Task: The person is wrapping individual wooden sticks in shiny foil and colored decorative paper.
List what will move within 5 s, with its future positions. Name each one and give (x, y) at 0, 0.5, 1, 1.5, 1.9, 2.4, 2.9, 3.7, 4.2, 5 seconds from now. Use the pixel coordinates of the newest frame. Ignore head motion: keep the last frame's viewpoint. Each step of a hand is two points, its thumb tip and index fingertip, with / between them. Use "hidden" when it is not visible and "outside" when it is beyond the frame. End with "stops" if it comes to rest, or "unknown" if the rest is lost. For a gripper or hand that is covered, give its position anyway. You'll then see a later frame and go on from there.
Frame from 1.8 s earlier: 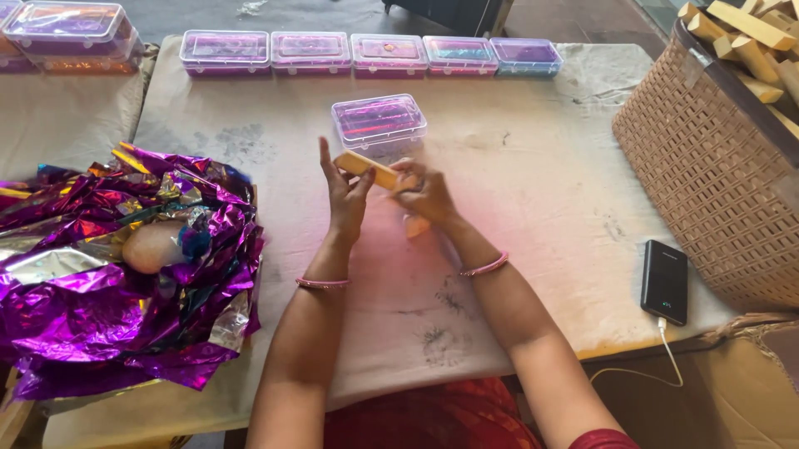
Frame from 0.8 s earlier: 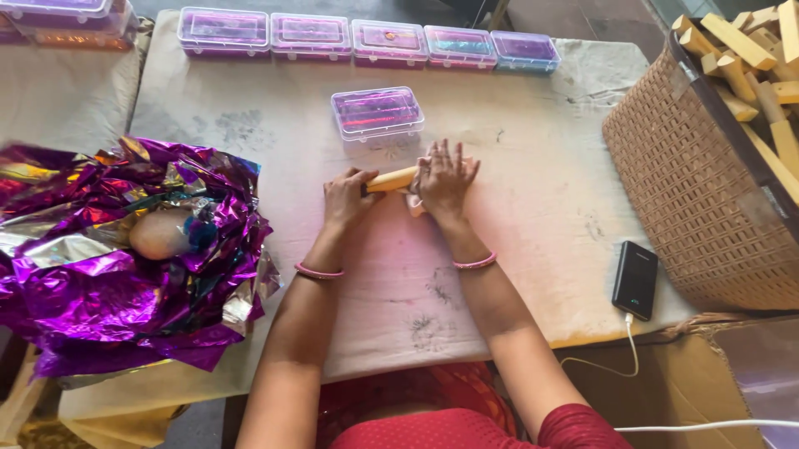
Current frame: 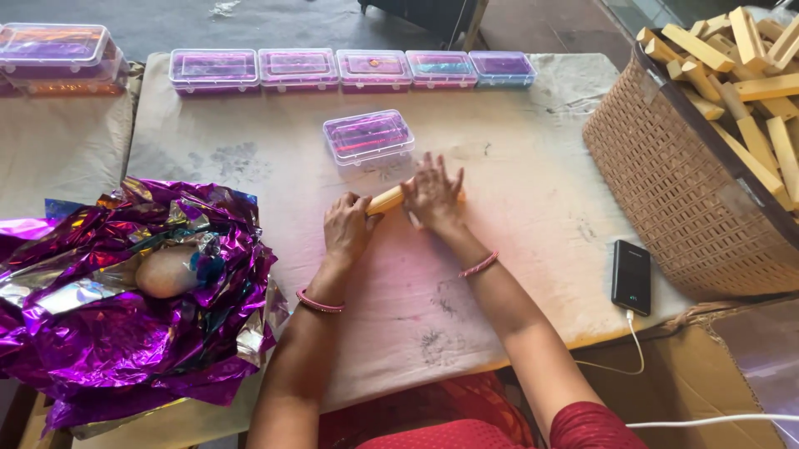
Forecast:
pair of pale wooden sticks: (395, 197) (388, 202) (394, 202) (395, 202) (397, 194) (416, 205) (401, 203) (394, 188) (402, 224) (400, 228)
peach-pink wiping cloth: (427, 205) (411, 218) (413, 212) (411, 197) (404, 183) (430, 214) (410, 210) (399, 204) (426, 221) (420, 220)
left hand: (381, 216)/(371, 199) (374, 217)/(366, 197) (379, 215)/(378, 192) (374, 201)/(386, 215) (376, 198)/(392, 207) (403, 221)/(400, 204) (378, 221)/(373, 207) (382, 212)/(389, 197) (396, 217)/(406, 211) (399, 218)/(411, 212)
right hand: (399, 194)/(410, 167) (389, 199)/(395, 178) (384, 207)/(391, 174) (388, 211)/(390, 174) (377, 232)/(377, 187) (441, 172)/(436, 169) (377, 215)/(378, 190) (384, 235)/(378, 204) (433, 181)/(426, 182) (425, 186)/(418, 176)

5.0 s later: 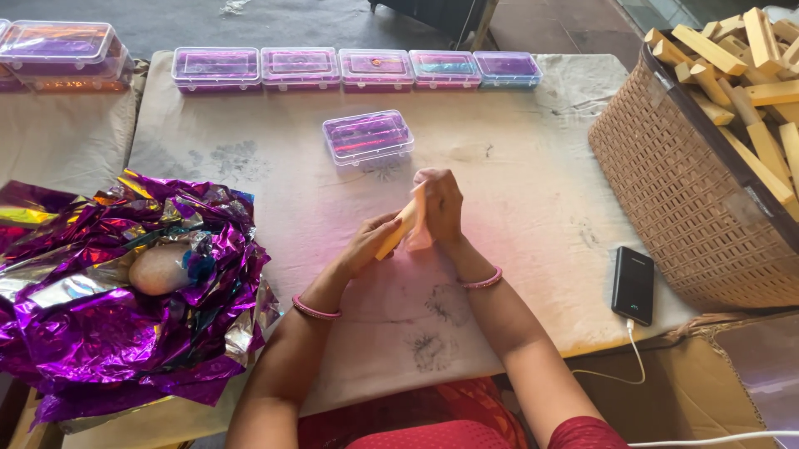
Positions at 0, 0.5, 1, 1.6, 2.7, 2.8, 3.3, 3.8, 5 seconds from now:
pair of pale wooden sticks: (399, 229) (368, 186) (395, 217) (389, 205) (365, 199) (358, 195) (352, 207) (390, 205) (388, 208)
peach-pink wiping cloth: (419, 222) (370, 195) (413, 212) (368, 213) (408, 235) (387, 228) (390, 255) (418, 235) (411, 231)
left hand: (399, 219)/(411, 214) (356, 202)/(375, 190) (397, 217)/(404, 203) (371, 222)/(359, 190) (357, 192)/(348, 179) (347, 191)/(354, 179) (335, 192)/(339, 179) (379, 207)/(366, 192) (381, 221)/(376, 196)
right hand: (425, 187)/(418, 177) (359, 248)/(349, 208) (412, 183)/(410, 179) (365, 223)/(364, 212) (396, 212)/(393, 203) (370, 242)/(363, 217) (368, 235)/(367, 195) (420, 197)/(415, 182) (396, 221)/(389, 193)

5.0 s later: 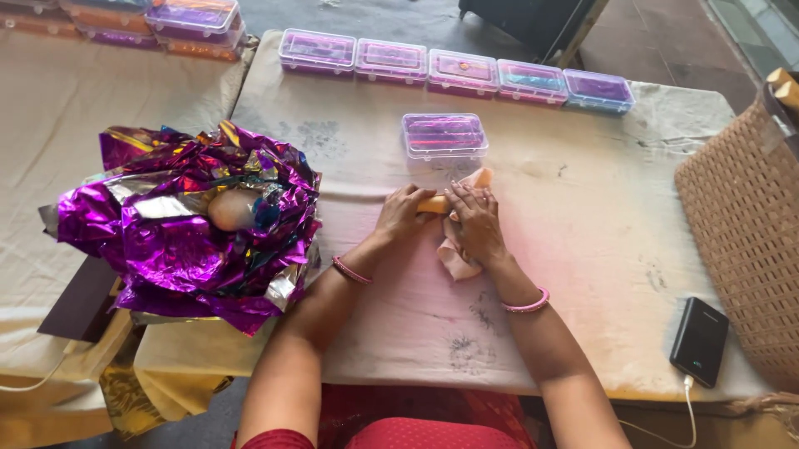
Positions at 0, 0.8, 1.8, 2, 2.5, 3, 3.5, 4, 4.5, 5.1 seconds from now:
pair of pale wooden sticks: (443, 205) (462, 203) (457, 204) (453, 208) (451, 209) (463, 214) (475, 192) (465, 205) (441, 194) (450, 195)
peach-pink wiping cloth: (462, 231) (457, 226) (455, 210) (459, 233) (465, 218) (487, 227) (469, 227) (462, 229) (445, 216) (447, 209)
left hand: (434, 217)/(434, 191) (441, 209)/(437, 194) (435, 214)/(435, 192) (434, 220)/(426, 175) (447, 224)/(442, 200) (455, 228)/(457, 202) (461, 215)/(464, 191) (444, 207)/(460, 195) (427, 219)/(420, 178) (423, 208)/(420, 191)
right hand: (449, 218)/(447, 190) (426, 210)/(438, 180) (444, 196)/(450, 173) (436, 203)/(436, 186) (444, 201)/(439, 187) (493, 176)/(483, 187) (487, 189)/(476, 178) (470, 194)/(478, 166) (433, 209)/(432, 189) (430, 210)/(427, 186)

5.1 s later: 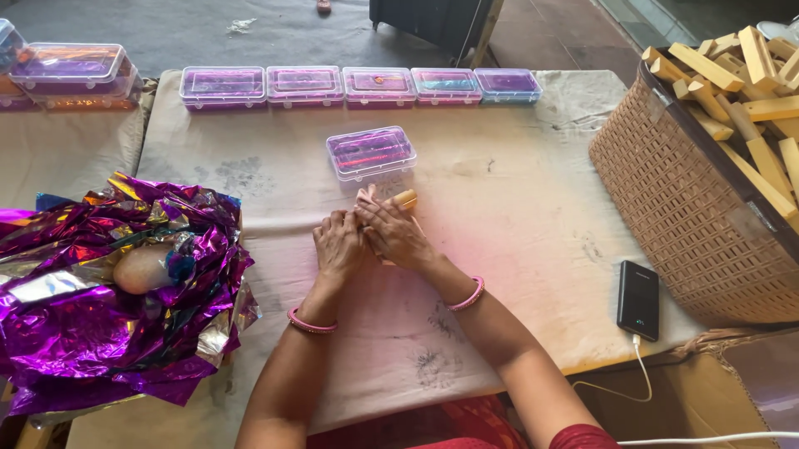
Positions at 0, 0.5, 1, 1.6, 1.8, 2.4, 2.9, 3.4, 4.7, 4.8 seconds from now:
peach-pink wiping cloth: (385, 224) (380, 224) (400, 242) (401, 240) (398, 237) (435, 216) stops
blue and silver foil sheet: hidden hidden hidden hidden hidden hidden hidden (206, 239) (223, 211) (226, 209)
left hand: (363, 227)/(357, 211) (366, 226)/(363, 212) (366, 231)/(354, 210) (370, 231)/(356, 212) (373, 223)/(356, 198) (181, 200)/(96, 170) (171, 255)/(126, 231) (185, 264)/(145, 229) (180, 266)/(153, 224) (180, 265)/(153, 224)
right hand: (369, 228)/(361, 205) (373, 223)/(367, 203) (397, 208)/(401, 195) (410, 193)/(416, 179) (413, 187)/(426, 164) (358, 230)/(358, 220) (196, 210)/(220, 205) (206, 229)/(216, 218) (244, 211)/(251, 207) (247, 210)/(254, 206)

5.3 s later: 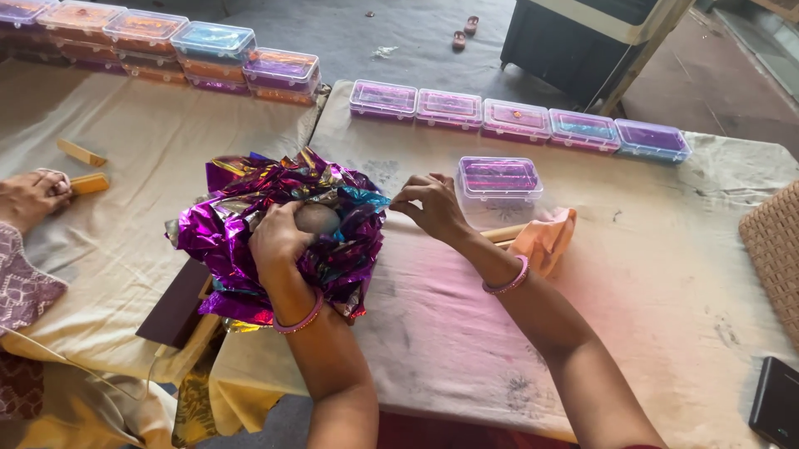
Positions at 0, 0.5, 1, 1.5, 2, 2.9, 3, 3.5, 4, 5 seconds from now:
pair of pale wooden sticks: (504, 236) (504, 236) (504, 236) (504, 236) (504, 236) (504, 243) (503, 246) (517, 240) (614, 218) (465, 233)
blue and silver foil sheet: (365, 201) (374, 213) (378, 237) (412, 250) (447, 269) (462, 245) (458, 246) (487, 256) (485, 251) (479, 249)
left hand: (313, 240)/(300, 203) (317, 245)/(301, 208) (310, 244)/(295, 209) (405, 261)/(383, 207) (435, 237)/(433, 241) (438, 232)/(445, 217) (443, 233)/(452, 212) (478, 247)/(479, 217) (463, 247)/(466, 218) (445, 231)/(436, 204)
right hand: (391, 208)/(395, 208) (410, 216)/(412, 214) (431, 223)/(432, 218) (463, 237)/(465, 234) (475, 249)/(470, 254) (488, 260)/(497, 232) (495, 257)/(507, 227) (511, 245)/(522, 231) (595, 199)/(613, 199) (466, 252)/(477, 229)

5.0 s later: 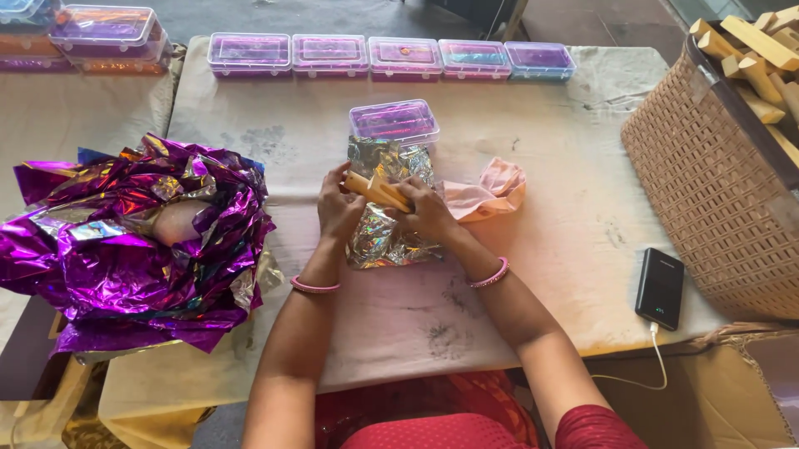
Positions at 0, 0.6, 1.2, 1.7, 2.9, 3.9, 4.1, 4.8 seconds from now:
pair of pale wooden sticks: (380, 192) (387, 202) (386, 209) (403, 188) (390, 232) hidden hidden hidden
blue and silver foil sheet: (392, 207) (383, 206) (380, 195) stops
left hand: (361, 194)/(346, 167) (383, 221)/(375, 191) (381, 222)/(368, 189) (390, 233)/(356, 161) (395, 240)/(388, 217) (393, 243)/(386, 232) (391, 235)/(385, 224) (387, 224)/(377, 218)
right hand: (385, 211)/(392, 185) (401, 192)/(402, 176) (398, 225)/(388, 200) (400, 202)/(408, 173) (416, 239)/(400, 219) (419, 228)/(422, 217) (421, 216)/(421, 210) (405, 230)/(396, 223)

